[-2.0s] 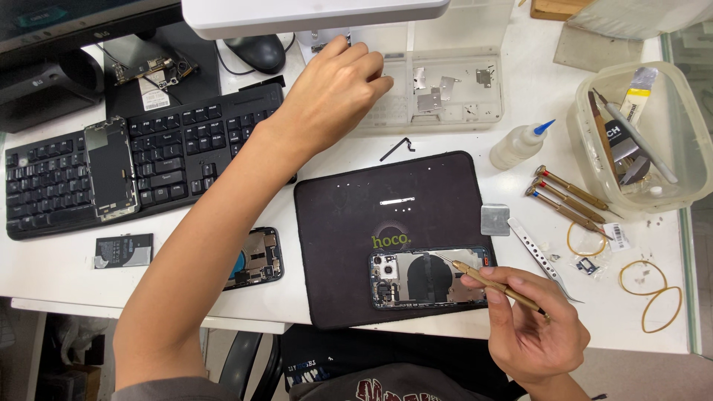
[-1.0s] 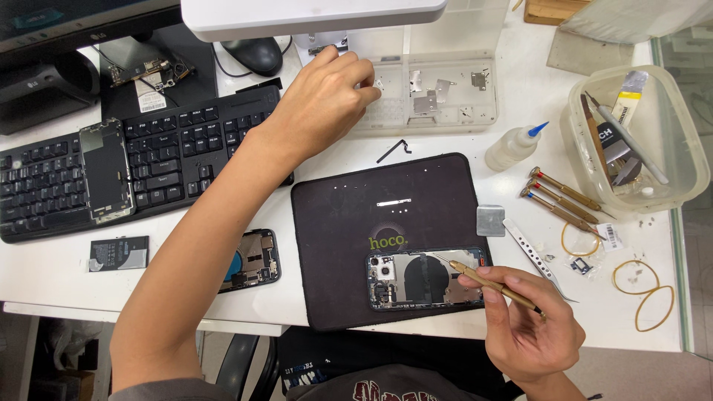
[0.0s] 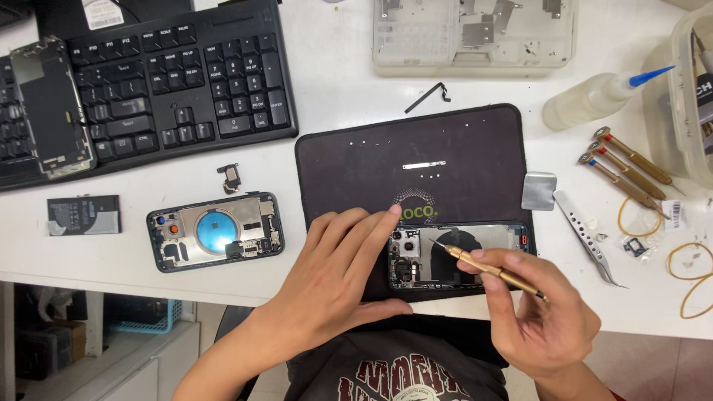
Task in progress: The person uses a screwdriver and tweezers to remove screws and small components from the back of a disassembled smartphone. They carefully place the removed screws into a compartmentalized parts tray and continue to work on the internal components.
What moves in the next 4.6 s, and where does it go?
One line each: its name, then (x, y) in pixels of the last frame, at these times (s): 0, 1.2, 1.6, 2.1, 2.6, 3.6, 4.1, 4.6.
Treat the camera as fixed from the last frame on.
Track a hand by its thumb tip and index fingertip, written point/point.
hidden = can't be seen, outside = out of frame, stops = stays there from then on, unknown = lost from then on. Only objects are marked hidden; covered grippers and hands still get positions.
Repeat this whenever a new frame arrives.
brass screwdriver with black band: (495, 272) (454, 279) (420, 267) (423, 274) (424, 276) (532, 313) (491, 325) (459, 298)
left hand: (404, 313)/(394, 207) (409, 313)/(378, 210) (407, 311)/(378, 210) (405, 307)/(384, 219) (405, 303)/(386, 222) (406, 302)/(392, 225) stops
right hand: (490, 271)/(510, 248) (463, 297)/(464, 280) (426, 313)/(424, 285) (418, 313)/(414, 299) (416, 310)/(415, 292) (531, 328)/(570, 308) (464, 315)/(461, 282) (435, 287)/(439, 269)

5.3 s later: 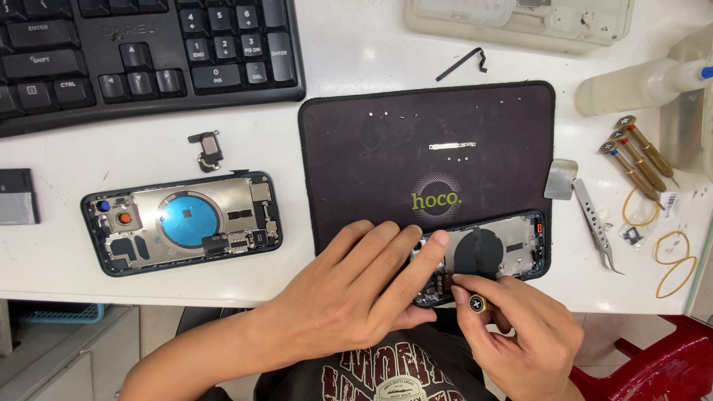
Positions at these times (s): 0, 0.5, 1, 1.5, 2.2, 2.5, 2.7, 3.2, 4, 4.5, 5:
phone housing with black charging coil: (479, 257) (489, 262) (499, 289) (504, 293) (481, 261) (481, 260) (490, 257) (494, 262) (485, 265) stops
brass screwdriver with black band: (488, 310) (577, 265) (589, 333) (599, 346) (554, 285) (555, 281) (556, 286) (489, 324) (479, 315) (463, 297) (465, 300)
left hand: (431, 317)/(436, 232) (424, 311)/(440, 221) (425, 310)/(443, 227) (427, 306)/(447, 225) (422, 308)/(441, 215) (430, 310)/(439, 217) (428, 311)/(438, 219) (443, 328)/(445, 229) (447, 337)/(447, 236) (433, 323)/(440, 231) (436, 322)/(438, 234)
right hand: (459, 288)/(465, 274) (511, 293)/(561, 218) (519, 339)/(590, 270) (528, 375)/(593, 282) (503, 302)/(542, 226) (507, 303)/(543, 225) (509, 312)/(549, 234) (451, 293)/(466, 273) (452, 282)/(464, 273) (446, 281)/(457, 270) (442, 282)/(456, 273)

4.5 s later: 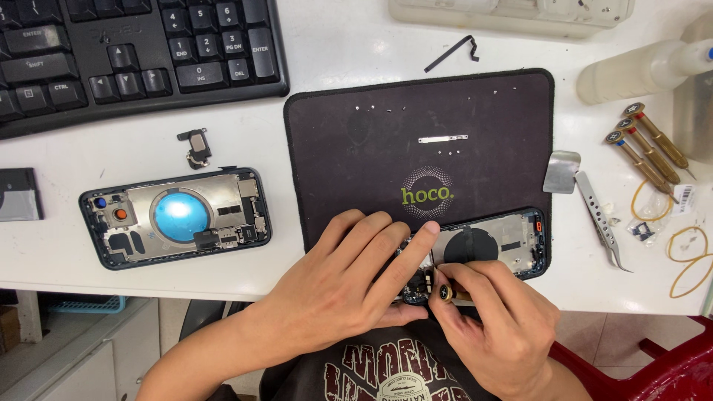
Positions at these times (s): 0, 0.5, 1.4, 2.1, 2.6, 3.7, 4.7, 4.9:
phone housing with black charging coil: (474, 254) (476, 254) (473, 254) (476, 250) (474, 249) (521, 245) (489, 306) (486, 328)
brass screwdriver with black band: (456, 293) (458, 295) (569, 277) (578, 264) (584, 260) hidden (530, 298) (523, 317)
left hand: (423, 319)/(427, 225) (426, 318)/(426, 228) (421, 317)/(425, 223) (423, 314)/(427, 219) (419, 309)/(427, 220) (403, 247)/(420, 219) (403, 283)/(403, 259) (403, 299)/(402, 280)
right hand: (438, 276)/(449, 265) (436, 277)/(449, 268) (539, 257)/(556, 243) (549, 241)/(560, 235) (559, 242)/(568, 234) (586, 262)/(510, 259) (519, 347)/(475, 269) (498, 368)/(479, 265)

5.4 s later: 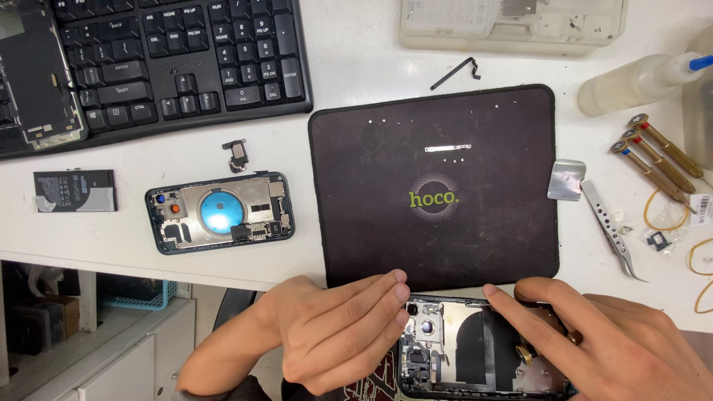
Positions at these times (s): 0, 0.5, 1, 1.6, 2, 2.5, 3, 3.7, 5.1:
phone housing with black charging coil: (486, 348) (485, 348) (501, 298) (486, 313) (467, 353) (474, 260) (478, 256) (482, 259) (475, 256)
brass screwdriver with black band: (540, 348) (539, 352) (553, 299) (530, 316) (519, 365) (523, 267) (545, 298) (465, 249) (418, 255)
left hand: (383, 310)/(396, 302) (381, 312)/(396, 311) (408, 280)/(408, 257) (404, 283)/(408, 265) (393, 315)/(399, 311) (403, 317)/(418, 216) (416, 303)/(419, 203) (409, 305)/(412, 204) (403, 298)/(407, 202)
right hand: (521, 356)/(501, 293) (520, 363)/(496, 295) (538, 340)/(494, 280) (515, 375)/(488, 278) (536, 350)/(499, 308) (493, 303)/(511, 224) (514, 311)/(516, 244) (433, 257)/(463, 200) (415, 289)/(393, 250)

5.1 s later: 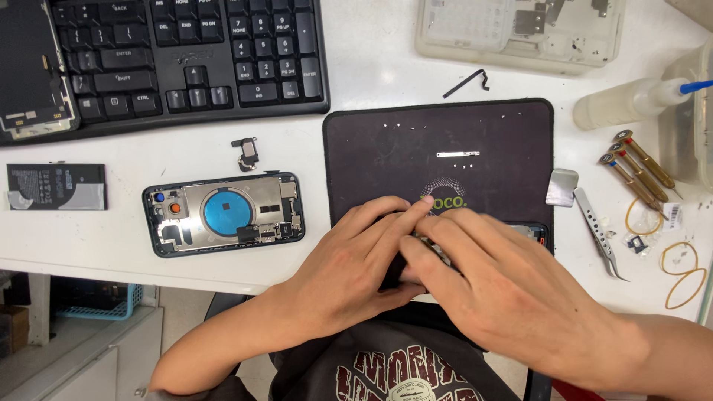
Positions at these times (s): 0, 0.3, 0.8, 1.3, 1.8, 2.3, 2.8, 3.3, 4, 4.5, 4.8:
phone housing with black charging coil: (474, 254) (477, 253) (480, 253) (479, 250) (479, 250) (479, 250) (466, 269) (472, 283) (466, 283) (455, 281) (456, 283)
brass screwdriver with black band: (437, 250) (450, 248) (489, 244) (517, 238) (619, 244) outside outside hidden hidden (711, 245) (711, 245)
brass screwdriver with red band: (643, 175) (643, 175) (643, 175) (643, 175) (643, 175) (643, 175) (643, 175) (643, 175) (642, 164) (673, 166) (654, 207)
left hand: (414, 294)/(426, 198) (415, 296)/(422, 196) (422, 299)/(424, 205) (429, 267)/(426, 253) (310, 142)/(333, 103) (442, 314)/(446, 215) (441, 313)/(446, 230) (468, 349)/(464, 255) (488, 359)/(469, 260) (455, 369)/(446, 274) (454, 371)/(444, 275)
right hand: (432, 283)/(414, 245) (445, 277)/(407, 231) (501, 249)/(520, 182) (494, 238)/(517, 184) (571, 236)/(626, 201) outside (663, 263)/(669, 254) (661, 190)/(666, 178) (668, 181)/(662, 179) (640, 185)/(651, 188) (639, 237)/(632, 223)

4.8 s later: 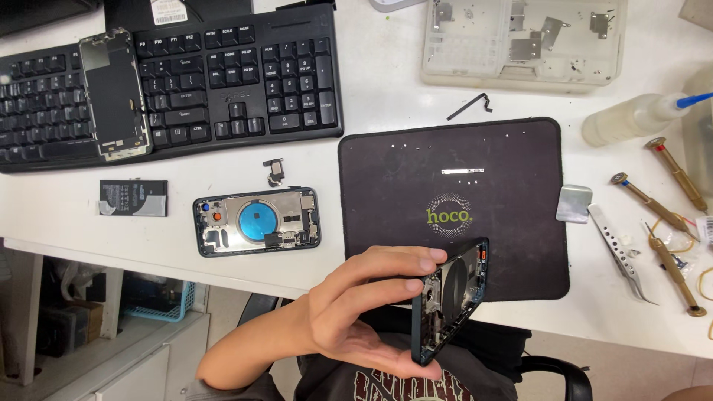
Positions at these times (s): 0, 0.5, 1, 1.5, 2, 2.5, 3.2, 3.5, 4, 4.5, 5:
phone housing with black charging coil: (451, 296) (449, 294) (417, 335) (409, 332) (457, 288) (472, 284) stops
brass screwdriver with red band: (687, 228) (651, 301) (590, 358) (528, 366) (567, 297) (489, 293) (474, 285) stops
left hand: (436, 376)/(415, 281) (434, 371)/(416, 277) (322, 301)/(390, 231) (314, 291)/(387, 228) (423, 341)/(409, 260) (418, 315)/(418, 234) (422, 313)/(419, 239) (420, 313)/(418, 239) (422, 315)/(419, 239) (424, 317)/(417, 242) (421, 316)/(415, 243)
right hand: (660, 259)/(656, 245) (702, 330)/(640, 283) (595, 311)/(583, 294) (542, 315)/(549, 300) (555, 292)/(570, 281) (479, 292)/(487, 276) (468, 291)/(468, 267) (466, 289)/(467, 265) (462, 298)/(463, 269) (464, 293)/(459, 267) (455, 291)/(455, 267)

